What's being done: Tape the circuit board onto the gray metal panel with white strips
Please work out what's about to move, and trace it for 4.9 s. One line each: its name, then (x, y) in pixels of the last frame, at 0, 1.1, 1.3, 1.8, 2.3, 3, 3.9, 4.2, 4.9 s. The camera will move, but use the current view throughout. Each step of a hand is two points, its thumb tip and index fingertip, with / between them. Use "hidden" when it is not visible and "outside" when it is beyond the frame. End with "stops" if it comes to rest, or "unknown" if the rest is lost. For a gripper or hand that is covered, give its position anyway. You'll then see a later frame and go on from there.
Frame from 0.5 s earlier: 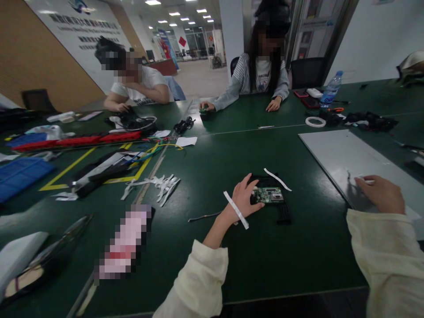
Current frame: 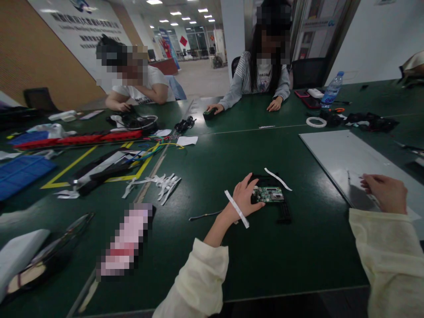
green circuit board in black frame with cables: hidden (269, 192) (267, 190) (268, 195) (265, 191) (265, 193) (264, 188) (261, 183) (258, 178)
gray metal panel: (364, 173) (364, 173) (364, 173) (366, 180) (363, 179) (354, 181) (355, 180) (351, 181) (316, 196)
white tape strip: hidden (238, 210) (238, 209) (240, 210) (236, 207) (236, 206) (233, 205) (229, 203) (221, 201)
white tape strip: hidden (242, 203) (244, 203) (247, 203) (242, 199) (242, 199) (239, 197) (235, 195) (227, 192)
white tape strip: (278, 178) (278, 178) (278, 178) (278, 178) (274, 173) (275, 179) (275, 172) (273, 168) (269, 159)

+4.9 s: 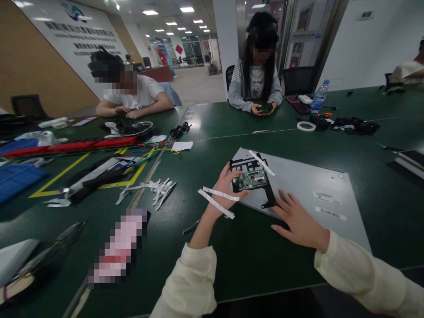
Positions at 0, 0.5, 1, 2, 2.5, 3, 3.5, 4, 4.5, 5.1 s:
green circuit board in black frame with cables: (250, 180) (254, 186) (255, 190) (260, 191) (259, 191) (259, 191) (257, 194) stops
gray metal panel: (301, 194) (265, 203) (264, 203) (263, 205) (259, 209) stops
white tape strip: (216, 204) (223, 206) (227, 207) (232, 209) (221, 233) (227, 223) (230, 211) (223, 221) (184, 278) (190, 266)
white tape strip: (221, 194) (228, 196) (233, 199) (238, 202) (226, 222) (233, 213) (236, 205) (231, 212) (192, 258) (196, 247)
white tape strip: (262, 163) (265, 171) (265, 177) (269, 179) (269, 178) (269, 178) (265, 181) stops
left hand: (247, 192)/(242, 174) (251, 197)/(247, 180) (253, 201)/(250, 184) (257, 204)/(249, 179) (239, 215)/(232, 200) (246, 206)/(240, 185) (254, 203)/(249, 186) (249, 210)/(246, 188) (214, 235)/(213, 223) (217, 219)/(217, 206)
right hand: (275, 228)/(268, 205) (270, 258)/(253, 227) (270, 254)/(255, 239) (295, 190)/(292, 178) (296, 190)/(293, 178) (296, 191)/(293, 178) (291, 193)/(289, 179) stops

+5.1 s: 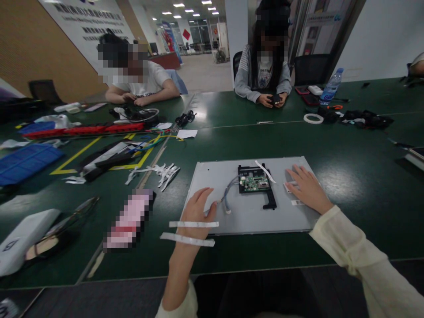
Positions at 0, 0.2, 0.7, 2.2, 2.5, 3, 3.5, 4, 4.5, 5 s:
white tape strip: (187, 240) (219, 214) (233, 207) (246, 190) (247, 190) (246, 190) (248, 190) (249, 189) (246, 189) (248, 202)
white tape strip: (193, 224) (227, 204) (238, 199) (252, 182) (252, 183) (251, 183) (253, 183) (253, 182) (251, 183) (257, 192)
left hand: (214, 202)/(214, 190) (240, 194)/(239, 176) (249, 195)/(249, 179) (260, 174)/(261, 165) (257, 176)/(257, 164) (257, 176)/(260, 165) (258, 176)/(261, 167) (258, 176)/(260, 168) (256, 175)/(256, 160) (255, 180)/(256, 165)

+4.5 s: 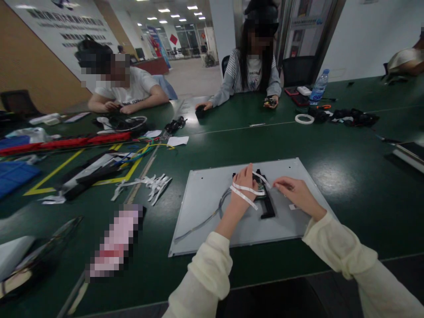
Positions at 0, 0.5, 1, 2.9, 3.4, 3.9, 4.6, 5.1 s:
green circuit board in black frame with cables: (259, 186) (260, 190) (249, 191) stops
white tape strip: (244, 197) (247, 212) (252, 264) (258, 265) (257, 265) (211, 200) (207, 206) (231, 188)
white tape strip: (248, 190) (254, 206) (270, 211) (269, 212) (269, 212) (267, 210) (261, 207) (261, 207)
left hand: (253, 182)/(252, 166) (252, 188)/(252, 172) (263, 219)/(266, 203) (273, 227)/(269, 209) (272, 229)/(266, 210) (231, 181)/(235, 181) (228, 185)/(233, 185) (214, 182)/(216, 180)
right hand: (278, 187)/(274, 186) (270, 199)/(270, 198) (279, 200)/(275, 198) unknown

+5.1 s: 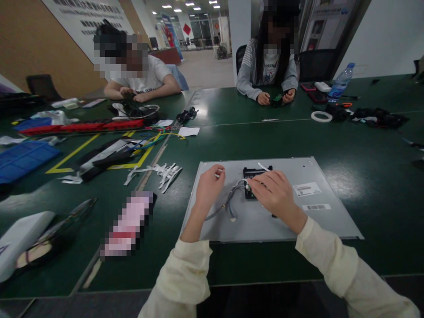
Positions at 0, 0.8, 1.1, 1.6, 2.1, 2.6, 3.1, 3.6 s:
green circuit board in black frame with cables: (255, 184) (255, 184) (255, 184) (255, 184) (255, 184) (255, 184) (287, 166) (297, 164)
gray metal panel: (265, 199) (265, 199) (265, 199) (265, 199) (265, 199) (265, 198) (303, 185) (312, 183)
white tape strip: (244, 180) (233, 186) (234, 186) (235, 188) (236, 189) (235, 187) (264, 158) (273, 155)
white tape strip: (284, 202) (284, 202) (284, 202) (284, 202) (284, 202) (284, 202) (295, 183) (304, 181)
white tape strip: (264, 167) (264, 167) (264, 167) (264, 167) (264, 167) (264, 167) (300, 160) (311, 158)
left hand: (225, 173)/(227, 172) (233, 176)/(235, 174) (232, 178)/(236, 175) (235, 181)/(241, 176) (230, 176)/(227, 158) (223, 170)/(220, 157) (223, 171)/(219, 157) (228, 173)/(226, 160)
right hand: (252, 187)/(248, 183) (241, 204)/(236, 202) (240, 202)/(235, 200) (241, 202)/(238, 202) (239, 213)/(239, 215) (233, 246)/(218, 227) (248, 192)/(244, 178) (263, 185)/(255, 175)

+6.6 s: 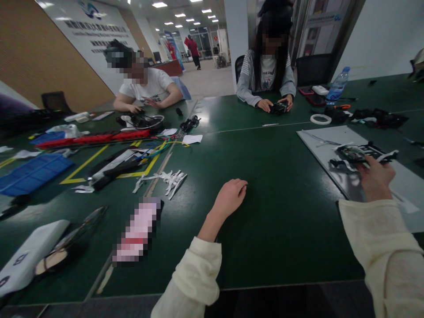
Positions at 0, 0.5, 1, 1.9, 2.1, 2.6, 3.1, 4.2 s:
green circuit board in black frame with cables: (356, 155) (377, 140) (327, 147) (268, 183) (266, 184) (266, 185) (261, 192) (262, 194)
white tape strip: (349, 149) (358, 152) (305, 136) (239, 179) (238, 180) (237, 182) hidden (228, 184)
white tape strip: (354, 170) (341, 168) (326, 165) (282, 201) (281, 202) (281, 203) (276, 209) (275, 209)
white tape strip: (381, 155) (367, 114) (348, 140) (277, 163) (276, 165) (275, 166) (268, 173) (270, 180)
left hand: (246, 188)/(250, 185) (246, 188)/(251, 186) (246, 188)/(250, 185) (236, 175)/(232, 166) (237, 177)/(234, 171) (238, 177)/(236, 177) (259, 195)/(255, 170) (267, 204)/(262, 178)
right hand: (365, 156)/(372, 152) (383, 155)/(386, 149) (340, 151)/(344, 150) (278, 178)/(276, 172) (277, 179)/(275, 172) (276, 180)/(274, 173) (270, 186)/(266, 181) (325, 165)/(334, 160)

